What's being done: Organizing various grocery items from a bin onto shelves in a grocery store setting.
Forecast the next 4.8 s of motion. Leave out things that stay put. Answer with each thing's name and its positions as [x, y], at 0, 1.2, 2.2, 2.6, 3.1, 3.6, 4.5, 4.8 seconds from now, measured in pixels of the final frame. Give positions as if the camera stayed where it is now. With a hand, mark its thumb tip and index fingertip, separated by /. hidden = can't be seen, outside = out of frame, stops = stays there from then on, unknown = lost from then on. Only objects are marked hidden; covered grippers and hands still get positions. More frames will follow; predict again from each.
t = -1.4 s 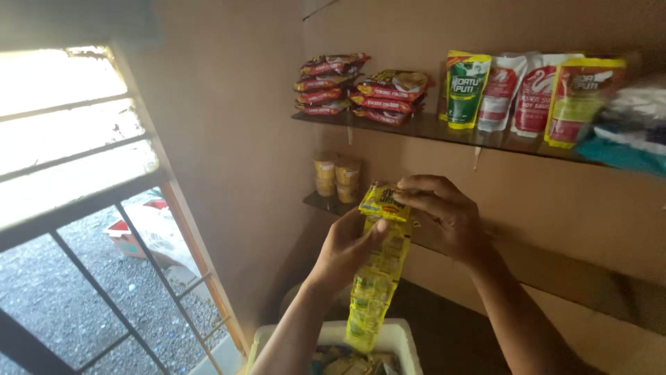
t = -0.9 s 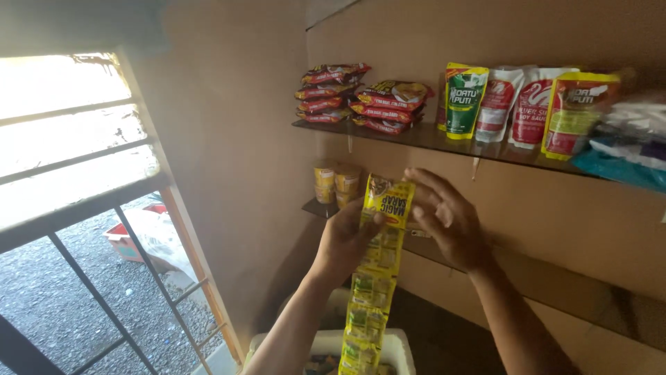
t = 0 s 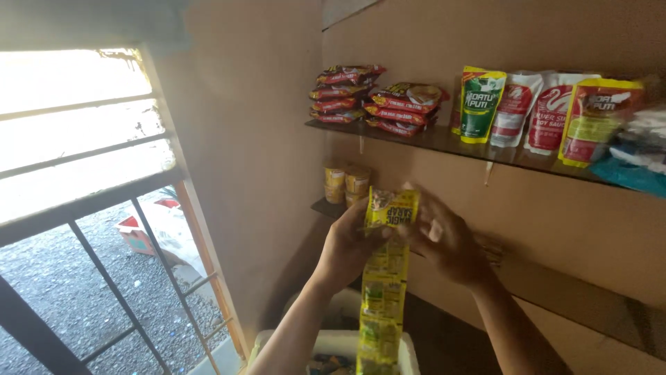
yellow Magic Sarap sachet strip: [385, 273] [389, 249] [385, 241] [376, 236] [379, 252] [367, 314] [548, 274] [550, 272]
left hand: [391, 231]/[390, 200] [387, 252]/[391, 238] [348, 232]/[373, 226] [371, 249]/[365, 219] [367, 267]/[363, 229] [353, 312]/[361, 298] [540, 273]/[535, 257] [548, 277]/[540, 258]
right hand: [407, 225]/[402, 194] [405, 242]/[405, 213] [409, 247]/[401, 224] [399, 272]/[387, 253] [381, 277]/[395, 239] [358, 336]/[369, 294] [546, 290]/[572, 270] [554, 290]/[573, 263]

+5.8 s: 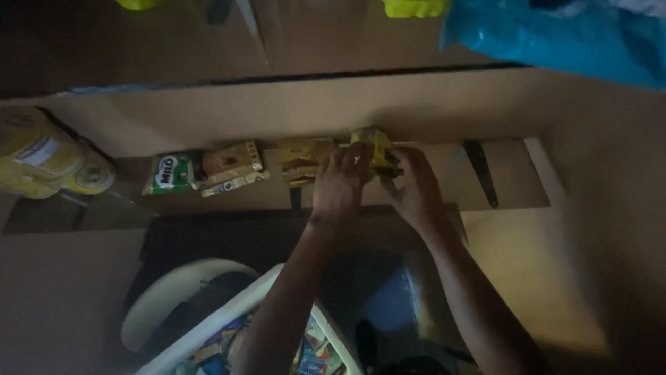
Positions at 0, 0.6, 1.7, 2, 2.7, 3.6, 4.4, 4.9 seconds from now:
yellow Magic Sarap sachet strip: [375, 150] [341, 183] stops
left hand: [368, 173]/[369, 146] [303, 276]/[299, 257] outside outside outside outside outside outside
right hand: [381, 176]/[391, 147] [335, 277]/[334, 259] outside outside outside/[281, 374] outside outside outside

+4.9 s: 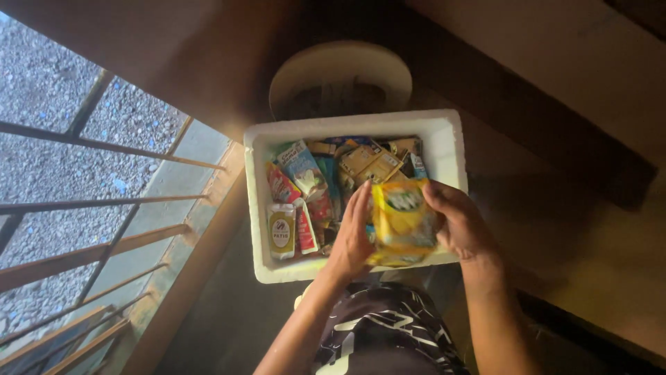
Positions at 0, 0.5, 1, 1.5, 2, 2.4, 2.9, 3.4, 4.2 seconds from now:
yellow-orange Tang sachet strip: [402, 219] [398, 186] [530, 137] [546, 195] [561, 146] [597, 215] outside [662, 129] outside
left hand: [378, 235]/[363, 185] [412, 167]/[410, 160] [514, 105]/[539, 68] outside unknown
right hand: [425, 191]/[406, 190] [431, 197]/[458, 148] outside unknown

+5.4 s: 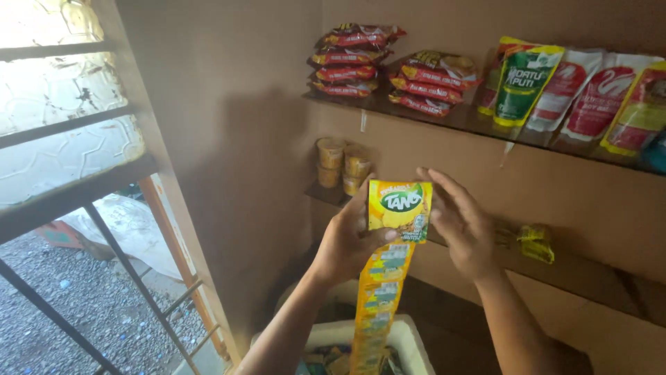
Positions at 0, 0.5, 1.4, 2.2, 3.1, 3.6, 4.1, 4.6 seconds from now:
yellow-orange Tang sachet strip: [389, 255] [386, 249] [392, 249] [393, 248] [400, 262] [389, 266] [403, 256] [386, 238]
left hand: [396, 234]/[379, 178] [389, 225]/[371, 176] [390, 235]/[379, 194] [394, 248]/[390, 216] [389, 266]/[384, 235] [391, 268]/[384, 213] [387, 270]/[380, 249] [378, 249]/[374, 234]
right hand: [431, 209]/[425, 180] [404, 230]/[408, 201] [423, 224]/[429, 201] [417, 240]/[430, 208] [425, 262]/[431, 239] [422, 252]/[422, 222] [415, 263]/[426, 241] [400, 281]/[407, 246]

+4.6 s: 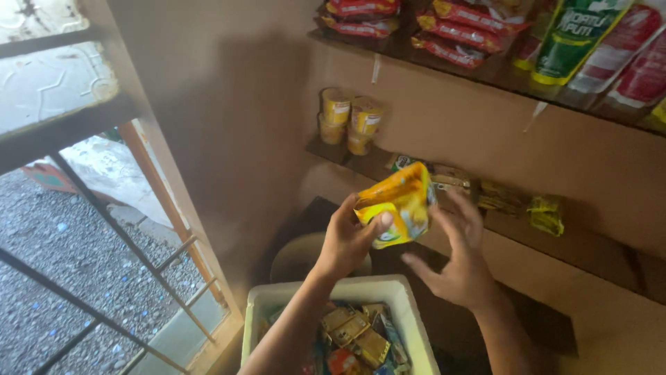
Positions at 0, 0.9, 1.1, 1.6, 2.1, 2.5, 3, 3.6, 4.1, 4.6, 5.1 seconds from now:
yellow-orange Tang sachet strip: [398, 206] [413, 231] [420, 219] [451, 279] [571, 271] [647, 243] [623, 241] [633, 227] [625, 248] stops
left hand: [390, 219]/[384, 200] [413, 240]/[395, 207] [398, 226]/[387, 200] [413, 272]/[416, 272] [530, 289]/[520, 252] [625, 268]/[605, 224] [594, 271]/[598, 250] [598, 262]/[606, 245] [446, 335]/[445, 327] outside outside
right hand: [411, 253]/[423, 217] [416, 254]/[422, 219] [407, 264]/[463, 213] [434, 286]/[463, 250] [566, 305]/[583, 283] [624, 278]/[652, 255] [622, 274]/[632, 258] [627, 268]/[639, 251] [476, 329]/[470, 322] outside outside

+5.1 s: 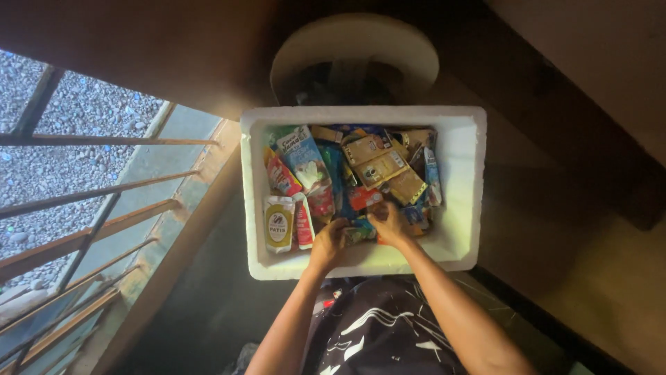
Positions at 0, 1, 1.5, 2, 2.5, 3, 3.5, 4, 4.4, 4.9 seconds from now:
orange kojic soap boxes: [365, 199] [423, 198] outside hidden hidden hidden [531, 161] outside outside outside
left hand: [345, 232]/[346, 223] [404, 181]/[404, 171] outside unknown
right hand: [368, 216]/[378, 205] [430, 223]/[431, 190] outside unknown

